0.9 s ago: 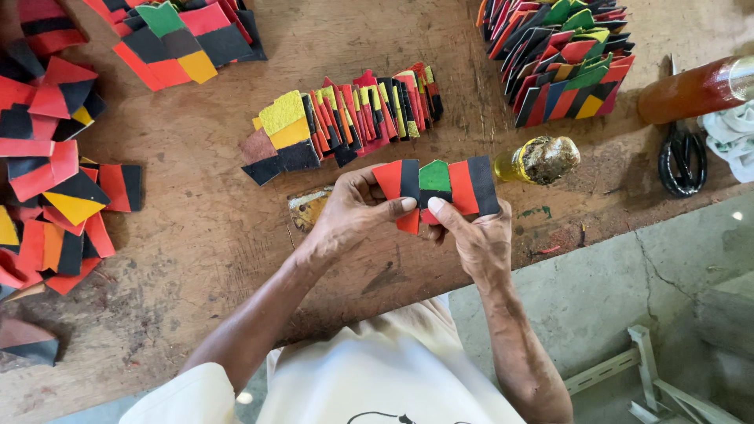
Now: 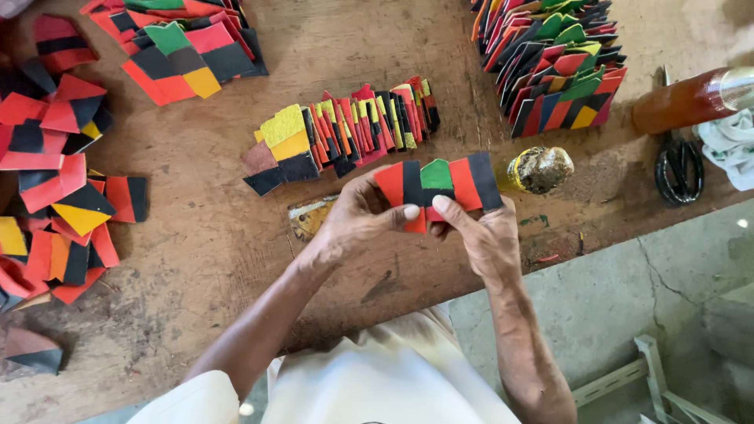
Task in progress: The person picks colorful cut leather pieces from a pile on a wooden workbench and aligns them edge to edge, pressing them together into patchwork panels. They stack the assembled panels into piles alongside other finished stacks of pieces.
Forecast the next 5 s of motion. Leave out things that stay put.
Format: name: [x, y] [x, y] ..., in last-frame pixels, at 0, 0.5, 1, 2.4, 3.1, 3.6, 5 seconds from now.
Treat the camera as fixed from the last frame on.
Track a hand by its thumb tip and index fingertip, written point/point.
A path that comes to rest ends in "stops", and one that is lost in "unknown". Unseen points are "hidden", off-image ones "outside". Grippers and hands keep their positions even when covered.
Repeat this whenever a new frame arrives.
red, black and green leather patchwork panel: [437, 188] [429, 193] [430, 185] [427, 182] [426, 185] [420, 188] [285, 151]
left hand: [413, 211]/[416, 180] [414, 216]/[410, 187] [411, 216]/[414, 175] [411, 205]/[419, 201] [411, 209]/[418, 203] [406, 206]/[408, 205] [280, 196]/[239, 139]
right hand: [439, 200]/[436, 188] [436, 214]/[435, 202] [431, 213]/[433, 197] [432, 207]/[430, 195] [426, 205]/[425, 183] [420, 200]/[417, 187] [360, 153]/[363, 133]

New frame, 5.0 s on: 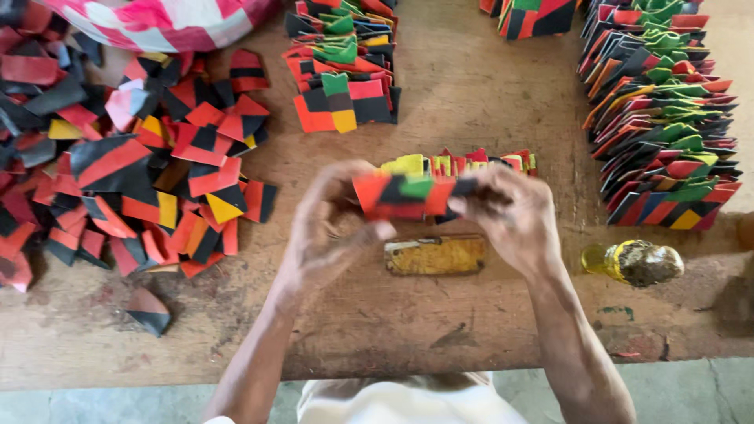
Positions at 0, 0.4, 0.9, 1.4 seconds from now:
red, black and green leather patchwork panel: [410, 196] [346, 113] stops
yellow, brown and black leather patchwork piece: [403, 166] [403, 166] [410, 183] [411, 189]
left hand: [387, 231]/[366, 176] [374, 175]/[369, 138] [408, 199]/[414, 140] [393, 191]/[411, 167]
right hand: [457, 206]/[465, 190] [427, 130]/[427, 96] [457, 206]/[453, 168] [448, 209]/[449, 161]

